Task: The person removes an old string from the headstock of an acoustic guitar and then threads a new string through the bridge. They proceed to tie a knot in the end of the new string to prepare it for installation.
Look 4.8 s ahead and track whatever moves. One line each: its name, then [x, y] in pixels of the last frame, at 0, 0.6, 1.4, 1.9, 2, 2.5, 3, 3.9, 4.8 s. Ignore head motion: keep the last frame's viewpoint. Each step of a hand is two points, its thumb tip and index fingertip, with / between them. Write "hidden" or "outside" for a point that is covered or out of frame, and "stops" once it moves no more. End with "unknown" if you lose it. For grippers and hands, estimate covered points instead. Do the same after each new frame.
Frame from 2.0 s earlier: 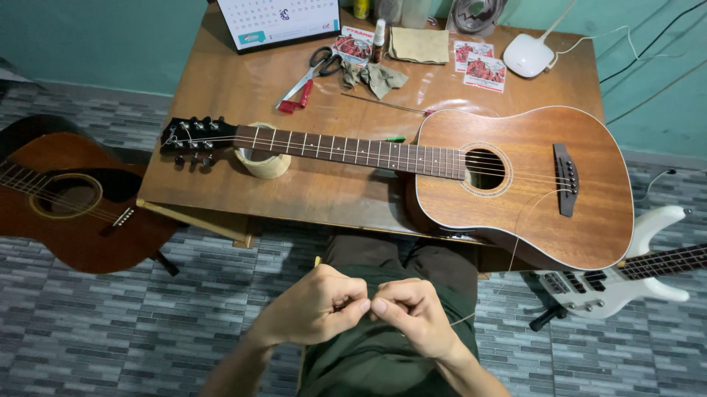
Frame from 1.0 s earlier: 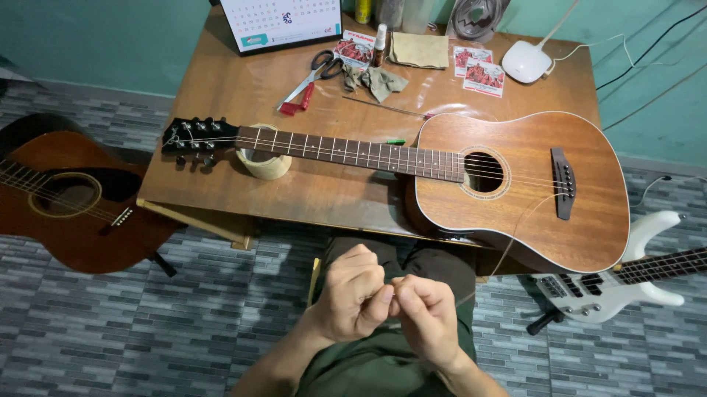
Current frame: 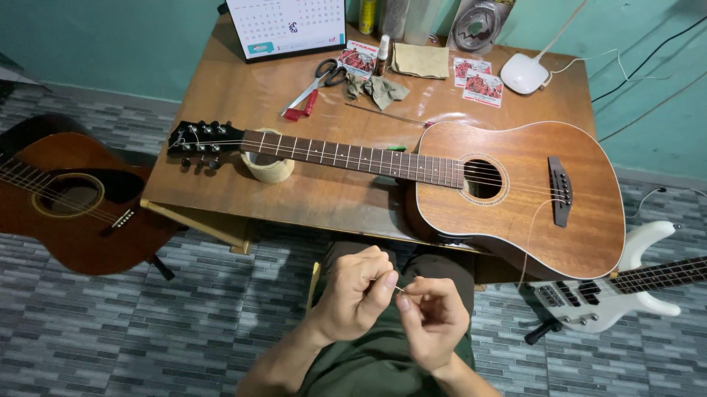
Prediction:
bronze guitar string: [524, 270] [488, 265] [519, 267] [496, 268] [497, 267] [481, 259] [481, 258] [464, 238] [457, 288]
left hand: [394, 274]/[372, 294] [395, 277]/[374, 297] [406, 272]/[384, 311] [407, 275]/[373, 299] [410, 271]/[378, 299] [413, 268]/[386, 298] [387, 289]/[387, 273] [382, 276]/[386, 273] [231, 244]/[218, 242]
right hand: [403, 297]/[411, 292] [400, 299]/[396, 291] [402, 314]/[390, 315] [399, 311]/[380, 300] [399, 312]/[389, 318] [402, 316]/[390, 334] [405, 297]/[396, 294] [403, 283]/[394, 288] [369, 286]/[374, 275]

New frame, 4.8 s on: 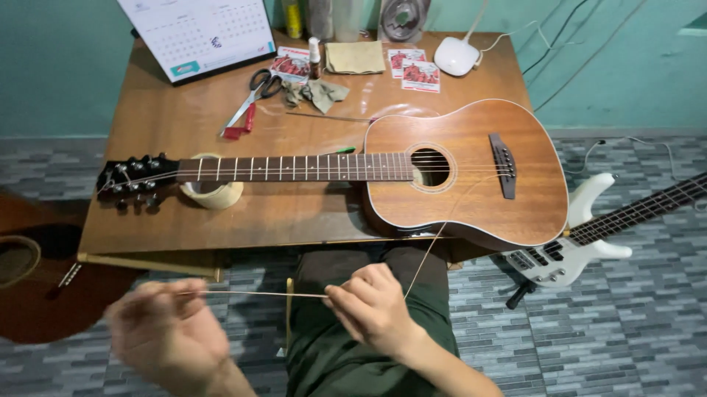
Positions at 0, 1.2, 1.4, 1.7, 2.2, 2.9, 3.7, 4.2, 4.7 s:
bronze guitar string: [412, 285] [463, 349] [450, 354] [359, 292] [478, 317] [491, 270] [468, 257] [338, 288] [349, 247]
left hand: [167, 291]/[151, 292] [354, 283]/[360, 280] [342, 286]/[359, 283] [339, 290]/[350, 292] [339, 289]/[347, 291] [334, 285]/[346, 283] [243, 263]/[249, 258] [225, 263]/[222, 262] [320, 259]/[311, 257]
right hand: [327, 301]/[331, 289] [358, 294]/[352, 295] [368, 299]/[354, 294] [370, 300]/[357, 295] [368, 300]/[363, 316] [377, 296]/[363, 303] [324, 315]/[323, 308] [398, 225]/[393, 218] [418, 103]/[421, 107]

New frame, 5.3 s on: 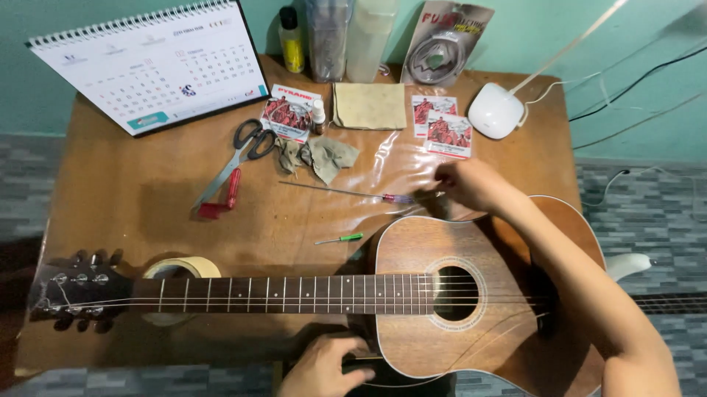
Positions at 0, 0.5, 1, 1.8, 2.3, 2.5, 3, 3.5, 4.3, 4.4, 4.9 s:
bronze guitar string: [425, 382] outside stops
small green-handled pin puller: [345, 238] [369, 273] [417, 338] [586, 352] [577, 342] [570, 338] [576, 343] [599, 390] [578, 341] [581, 343] [579, 366]
left hand: [371, 375]/[370, 350] outside/[397, 373] outside/[424, 395] [569, 335]/[577, 331] [570, 333]/[573, 329] [571, 332]/[572, 330] [568, 334]/[572, 330] [567, 332]/[562, 332] [561, 330]/[562, 332] [559, 332]/[565, 333] [567, 334]/[584, 323]
right hand: [445, 184]/[437, 181] [344, 239]/[342, 235] [423, 351]/[427, 352] [587, 363]/[585, 357] [574, 354]/[571, 349] [568, 357]/[564, 350] [576, 352]/[570, 349] [591, 369]/[594, 368] [562, 354]/[566, 345] [568, 362]/[567, 346] [572, 376]/[573, 347]

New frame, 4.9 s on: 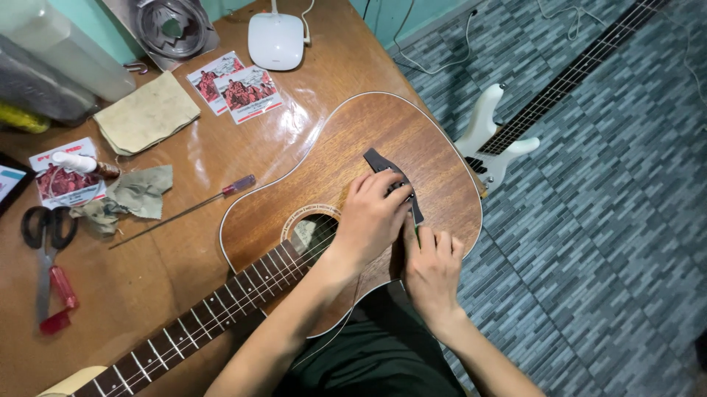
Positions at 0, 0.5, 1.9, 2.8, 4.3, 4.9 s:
bronze guitar string: [340, 330] [340, 330] [320, 329] [402, 222] outside [377, 377]
small green-handled pin puller: [416, 228] hidden hidden [210, 148] [223, 168] [223, 168]
black bridge pin: hidden hidden hidden [185, 154] [194, 172] [194, 172]
left hand: [407, 206]/[411, 190] [420, 197]/[417, 193] [383, 244]/[381, 247] [396, 250]/[403, 253] outside outside
right hand: [417, 240]/[407, 216] [408, 244]/[413, 229] [243, 132]/[244, 132] [249, 141]/[230, 135] [404, 380]/[394, 364] [567, 246]/[541, 226]

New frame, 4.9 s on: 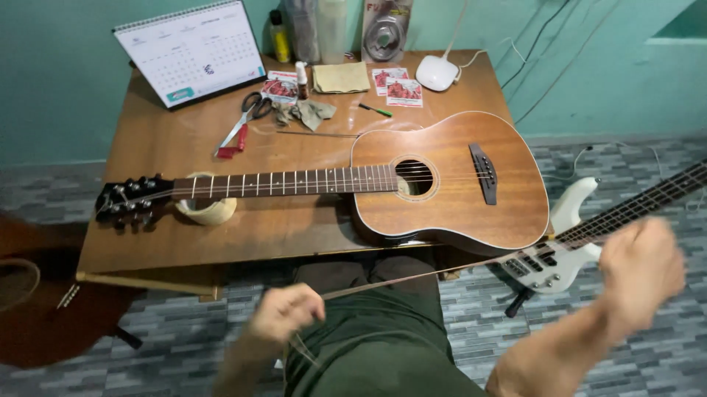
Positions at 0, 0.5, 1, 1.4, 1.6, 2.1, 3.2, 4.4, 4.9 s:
bronze guitar string: [425, 275] [410, 289] [361, 271] [388, 286] [380, 285] [389, 261] [380, 286] [367, 278] [374, 288]
left hand: [317, 304]/[326, 317] [392, 284]/[380, 313] [341, 229]/[359, 241] [382, 253]/[385, 278] [380, 272]/[409, 284] [379, 257]/[333, 219] [330, 267]/[317, 219] [353, 249]/[324, 226] [343, 275]/[365, 267]
right hand: [631, 240]/[611, 230] [421, 294]/[416, 269] [400, 290]/[376, 271] [398, 259]/[390, 267] [407, 258]/[414, 276] [412, 262]/[405, 271] [421, 263]/[417, 279] [393, 270]/[397, 285] [410, 254]/[403, 271]

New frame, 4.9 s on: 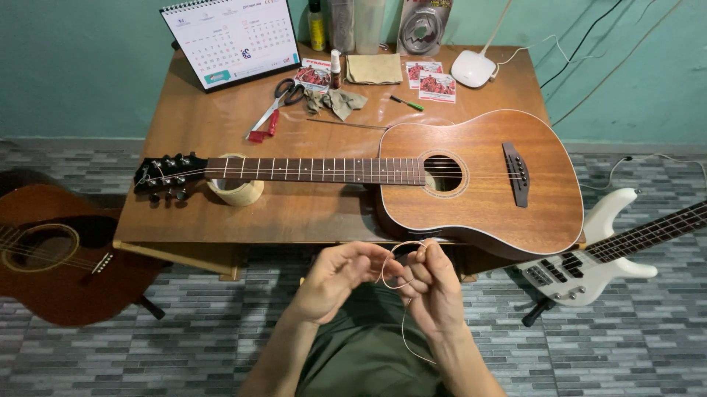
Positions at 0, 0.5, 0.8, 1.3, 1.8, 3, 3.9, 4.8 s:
bronze guitar string: [393, 276] [390, 271] [394, 275] [383, 269] [361, 225] [386, 267] [385, 266] [382, 262]
left hand: [364, 260]/[386, 254] [375, 254]/[392, 275] [380, 274]/[388, 286] [358, 244]/[389, 272] [319, 224]/[331, 247] [375, 240]/[385, 261] [377, 239]/[380, 260] [372, 236]/[377, 254]
right hand: [432, 246]/[423, 262] [423, 254]/[417, 268] [418, 257]/[418, 272] [414, 252]/[409, 266] [398, 267]/[391, 255] [392, 247]/[388, 248] [407, 247]/[398, 239] [398, 254]/[393, 237]

